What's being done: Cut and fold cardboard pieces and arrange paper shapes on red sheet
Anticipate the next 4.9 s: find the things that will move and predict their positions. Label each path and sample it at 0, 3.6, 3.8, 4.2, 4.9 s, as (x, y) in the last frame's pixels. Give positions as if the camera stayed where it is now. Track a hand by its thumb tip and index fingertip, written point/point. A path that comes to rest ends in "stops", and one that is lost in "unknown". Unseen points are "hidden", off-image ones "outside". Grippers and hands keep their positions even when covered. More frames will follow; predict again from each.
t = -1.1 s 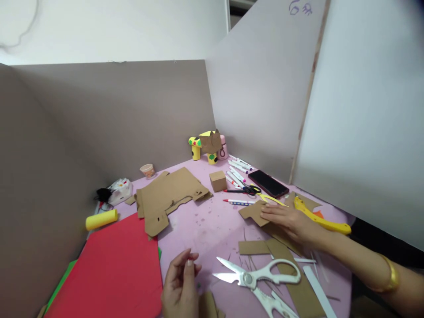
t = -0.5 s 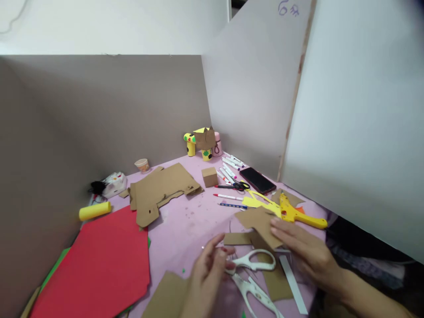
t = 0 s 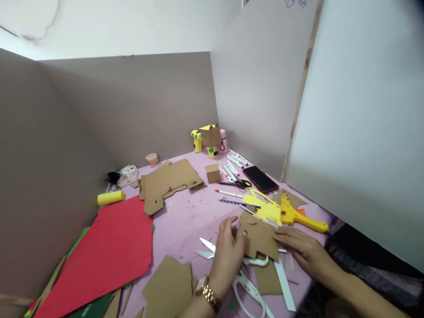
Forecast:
large cardboard sheet with tabs: (169, 181) hidden (170, 185) (169, 186) (177, 206)
left hand: (243, 230)/(239, 218) (127, 236)/(128, 230) (126, 236)/(127, 231) (131, 234)/(128, 231) (121, 234)/(136, 224)

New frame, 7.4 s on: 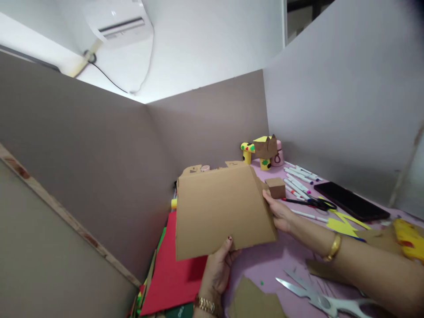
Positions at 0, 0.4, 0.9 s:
large cardboard sheet with tabs: (222, 210) (228, 215) (236, 220)
stack of cardboard squares: (255, 301) (255, 301) outside
right hand: (261, 192)/(248, 199) (283, 217)/(281, 215) outside/(251, 279)

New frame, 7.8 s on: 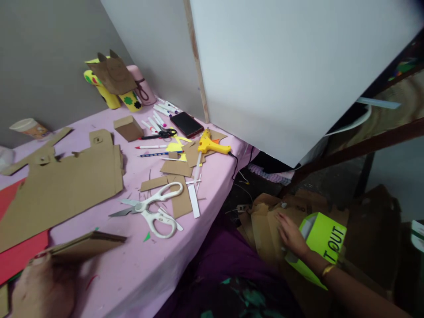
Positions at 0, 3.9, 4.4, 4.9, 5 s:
notched cardboard piece with green back: (192, 153) (201, 148) (212, 134) (163, 232) (160, 235)
right hand: (282, 227)/(276, 217) (189, 149)/(186, 147) (205, 134)/(206, 138) (158, 234)/(124, 242) (153, 238)/(122, 247)

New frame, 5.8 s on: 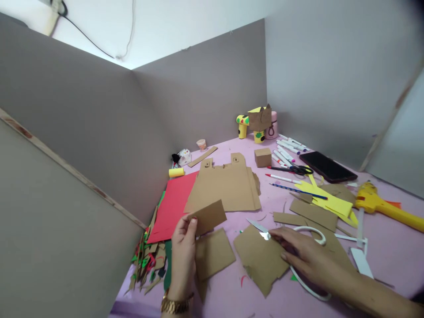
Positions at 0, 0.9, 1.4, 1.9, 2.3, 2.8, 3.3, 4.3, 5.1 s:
notched cardboard piece with green back: (261, 257) (277, 261) (335, 192) (317, 199) (298, 202) (352, 189) (343, 183) (350, 187) (348, 195)
single cardboard square: (208, 217) (257, 248) (249, 244) (240, 239) (234, 236) stops
yellow glue gun: (383, 205) (383, 205) (383, 205) (383, 205) (377, 195) (411, 187) (382, 196) (394, 208) (384, 200)
left hand: (195, 218)/(195, 217) (245, 222)/(242, 219) unknown
right hand: (283, 252)/(267, 235) (284, 242)/(270, 225) (366, 206)/(368, 200) (348, 213)/(346, 204) (388, 207)/(379, 194) outside/(420, 193) (399, 211)/(387, 203) (409, 224)/(395, 211) (394, 213)/(387, 199)

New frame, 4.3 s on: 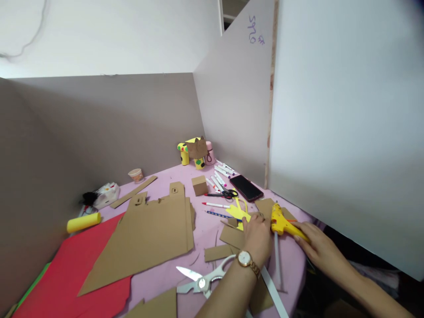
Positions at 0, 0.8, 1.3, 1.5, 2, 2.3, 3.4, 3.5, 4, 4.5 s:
stack of cardboard squares: (155, 306) (155, 306) (155, 306) (155, 306) outside outside outside stops
single cardboard square: (161, 305) (161, 305) (161, 305) (161, 305) outside outside outside stops
yellow glue gun: (285, 224) (279, 219) (282, 232) (282, 232) hidden hidden hidden hidden hidden hidden
red and green paper sheets: (74, 272) (74, 272) (74, 272) (74, 272) (74, 272) (74, 272) outside (36, 308) (48, 302) (48, 300)
left hand: (271, 229)/(275, 228) (218, 213)/(214, 215) outside/(127, 313) outside outside outside outside outside outside outside
right hand: (295, 235)/(288, 226) (287, 228)/(283, 216) (241, 296)/(228, 284) outside outside outside (116, 308)/(110, 317) (119, 292)/(117, 300) (120, 278)/(120, 292) (119, 277)/(118, 292)

